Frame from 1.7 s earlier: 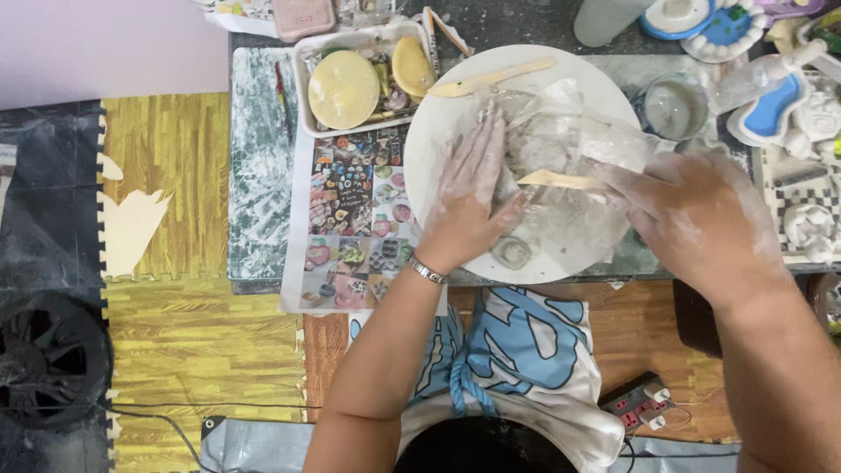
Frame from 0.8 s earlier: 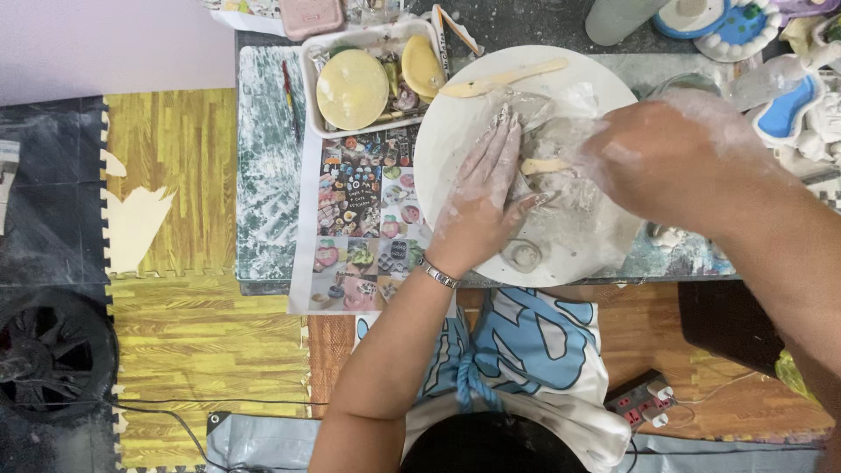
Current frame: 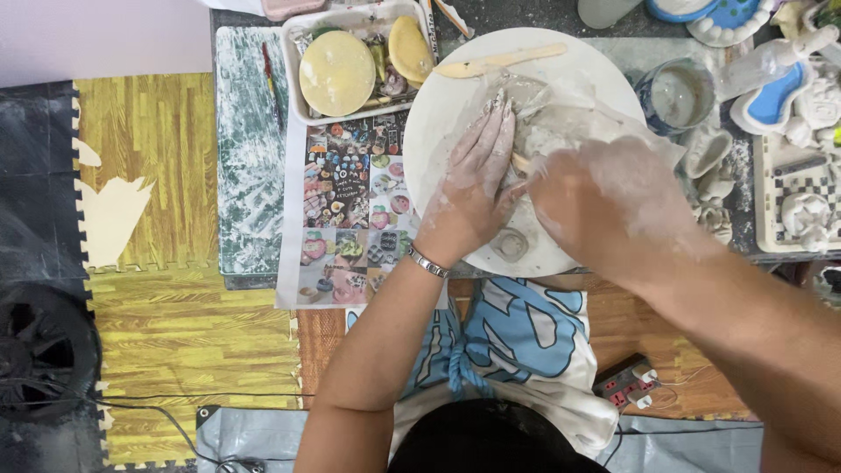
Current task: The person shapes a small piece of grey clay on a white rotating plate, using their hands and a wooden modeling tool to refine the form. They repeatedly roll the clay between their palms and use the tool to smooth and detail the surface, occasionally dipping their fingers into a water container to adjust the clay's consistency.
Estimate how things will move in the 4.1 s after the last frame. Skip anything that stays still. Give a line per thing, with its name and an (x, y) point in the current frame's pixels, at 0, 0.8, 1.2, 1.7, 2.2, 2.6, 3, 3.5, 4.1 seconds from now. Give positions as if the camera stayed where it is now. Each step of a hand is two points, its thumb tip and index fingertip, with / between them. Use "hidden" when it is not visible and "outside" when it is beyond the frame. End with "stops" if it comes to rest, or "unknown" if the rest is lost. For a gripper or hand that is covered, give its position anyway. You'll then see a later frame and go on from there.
long wooden modeling tool: (522, 164) (529, 177) (532, 172) (527, 162) (543, 161) (594, 198) (640, 228) (645, 281) (607, 308)
left hand: (521, 187)/(508, 114) (528, 189)/(513, 108) (526, 184)/(514, 110) (523, 194)/(512, 112) (531, 189)/(509, 109) (546, 201)/(559, 170) (532, 229)/(536, 224) (529, 283)/(527, 228) (524, 279)/(522, 232)
right hand: (551, 186)/(555, 194) (569, 223)/(567, 221) (580, 205)/(584, 202) (588, 193)/(579, 202) (571, 172)/(578, 166) (614, 212)/(616, 192) (648, 245)/(656, 185) (597, 279)/(582, 265) (554, 279)/(551, 268)

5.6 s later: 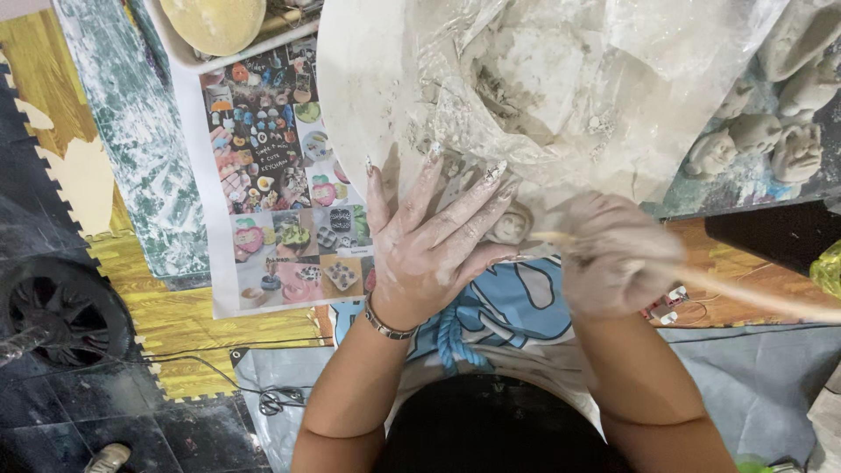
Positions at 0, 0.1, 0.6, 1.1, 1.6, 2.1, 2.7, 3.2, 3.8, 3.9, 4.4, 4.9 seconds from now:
long wooden modeling tool: (690, 276) (710, 253) (600, 41) (645, 66) stops
small clear spray bottle: hidden hidden hidden hidden hidden hidden outside outside (631, 271) (621, 259) (705, 153) (780, 224)
small clear bottle cap: hidden hidden hidden hidden hidden hidden hidden hidden (537, 230) (524, 209) (460, 209) (412, 208)
left hand: (515, 250)/(505, 194) (521, 249)/(504, 194) (536, 240)/(501, 200) (518, 245)/(491, 187) (512, 246)/(488, 187) (514, 245)/(489, 186) (497, 248)/(472, 188) (554, 252)/(522, 209) (553, 215)/(532, 208) (538, 194)/(515, 201) (384, 157)/(409, 208) (408, 212)/(423, 242)
right hand: (631, 264)/(600, 244) (683, 250)/(636, 233) (599, 91)/(633, 92) (653, 205)/(683, 184) (521, 258)/(536, 211) (589, 235)/(632, 191) outside (750, 89)/(775, 83) (571, 262)/(560, 184) (573, 248)/(570, 161) (652, 148)/(655, 116) (684, 205)/(776, 98)

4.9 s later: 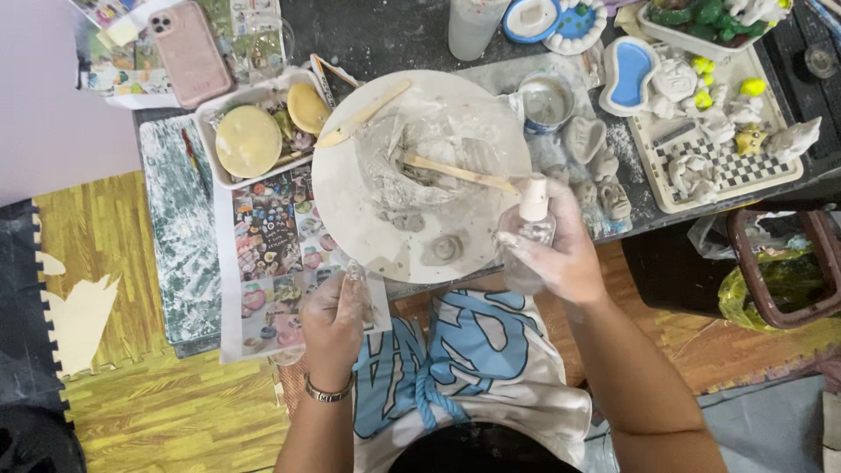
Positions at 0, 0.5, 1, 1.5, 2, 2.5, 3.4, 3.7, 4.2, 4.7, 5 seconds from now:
small grey clay bowl: (445, 247) (445, 247) (445, 247) (445, 247) (445, 247) (445, 247) (445, 247) (441, 246) (445, 248) (531, 185) (693, 122)
small clear spray bottle: (532, 234) (503, 286) (486, 293) (477, 304) (528, 280) (631, 19) (592, 61) stops
small clear bottle cap: (355, 276) (383, 312) (388, 318) (382, 317) (384, 323) (361, 321) (372, 315) (371, 319) (373, 322) (369, 324) (353, 323)
left hand: (352, 278)/(366, 301) (385, 306)/(382, 318) (393, 312)/(389, 316) (387, 311)/(387, 320) (385, 315)/(385, 318) (369, 326)/(358, 306) (375, 323)/(367, 300) (375, 327)/(367, 307) (378, 329)/(368, 310) (370, 330)/(361, 312) (354, 332)/(347, 311)
right hand: (507, 242)/(526, 182) (483, 292)/(492, 249) (469, 295)/(467, 270) (462, 306)/(462, 281) (502, 272)/(532, 255) (606, 36)/outside (459, 273)/(465, 230) (447, 277)/(450, 225) (444, 271)/(448, 230) (523, 207)/(535, 186) (651, 147)/(737, 106)

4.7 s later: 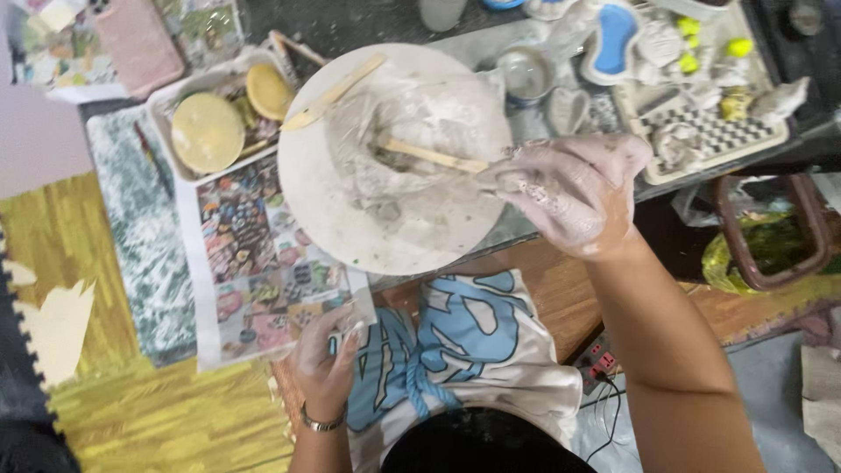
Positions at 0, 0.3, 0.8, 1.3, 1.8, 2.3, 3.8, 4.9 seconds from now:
small grey clay bowl: (506, 177) (669, 100) (579, 198) stops
small clear bottle cap: (351, 323) (335, 322) (336, 318) (337, 322) (338, 322) (357, 304) hidden hidden
left hand: (352, 329)/(342, 311) (337, 331)/(329, 310) (335, 327)/(327, 310) (336, 328)/(328, 312) (338, 328)/(331, 310) (365, 314)/(351, 295) (380, 256)/(371, 232) (394, 239)/(376, 212)
right hand: (501, 197)/(512, 175) (631, 124)/(720, 79) (571, 214)/(599, 180) (572, 219)/(592, 170) (580, 219)/(595, 172) (581, 206)/(627, 175) (428, 255)/(426, 235) (582, 3)/outside

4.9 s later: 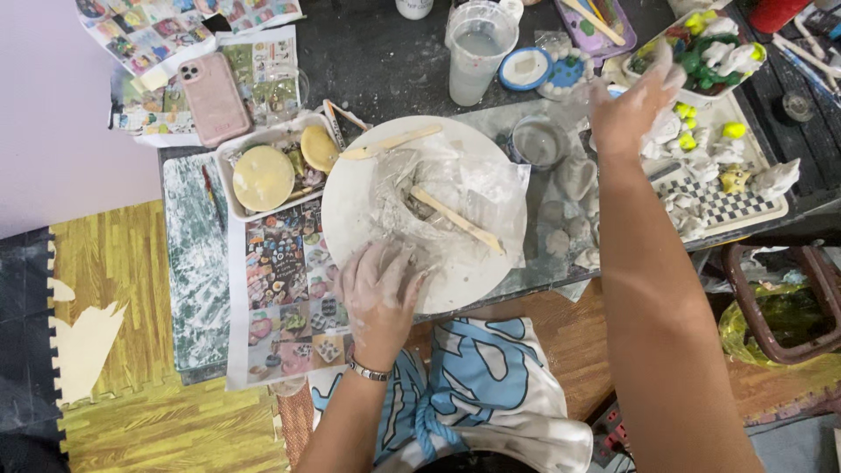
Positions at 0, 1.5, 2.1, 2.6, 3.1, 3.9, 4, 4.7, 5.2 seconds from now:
small clear spray bottle: (591, 105) (482, 308) (473, 338) (489, 331) (625, 160) (582, 108) stops
small clear bottle cap: hidden (404, 360) (374, 345) (374, 343) hidden hidden hidden hidden hidden
left hand: (418, 277)/(405, 251) (407, 358)/(416, 319) (363, 343)/(375, 317) (363, 341)/(374, 317) (400, 315)/(376, 284) (429, 275)/(377, 237) (418, 272)/(371, 237) (444, 299)/(415, 251) (446, 305)/(419, 260)
right hand: (596, 87)/(652, 48) (463, 321)/(474, 279) (453, 347)/(455, 320) (465, 335)/(482, 302) (610, 145)/(684, 118) (595, 102)/(647, 66) (598, 119)/(645, 90) (456, 294)/(464, 258) (444, 287)/(457, 249)

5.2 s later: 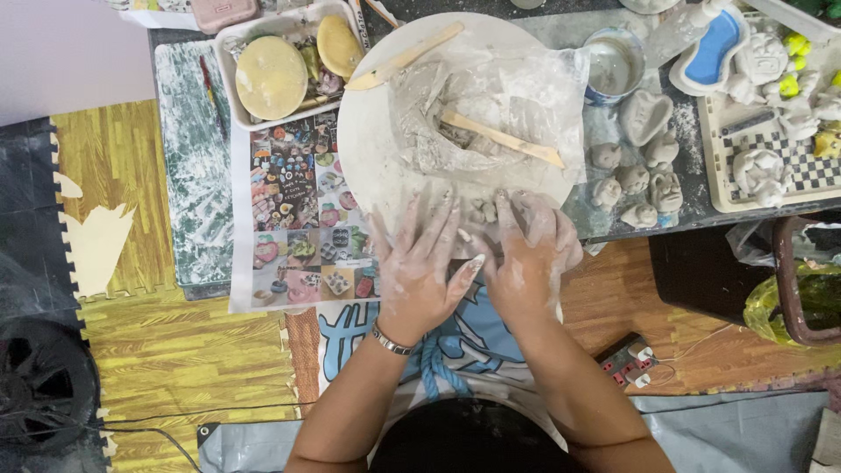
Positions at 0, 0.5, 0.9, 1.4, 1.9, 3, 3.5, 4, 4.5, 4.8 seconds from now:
small grey clay lump: (485, 212) (475, 208) (468, 214) (468, 219) (469, 215) (494, 213) (496, 205) (483, 213) (450, 213) (455, 219)
left hand: (479, 261)/(453, 206) (473, 283)/(421, 205) (446, 270)/(409, 217) (463, 268)/(418, 192) (471, 276)/(422, 208) (492, 224)/(485, 184) (491, 220)/(486, 194) (487, 223)/(474, 202) (431, 200)/(444, 195) (438, 202)/(451, 205)
right hand: (477, 239)/(499, 197) (455, 224)/(480, 193) (459, 226)/(469, 200) (463, 231)/(473, 202) (461, 223)/(477, 197) (502, 209)/(501, 180) (499, 203)/(496, 194) (490, 206)/(489, 194) (492, 221)/(503, 187) (488, 211)/(495, 193)

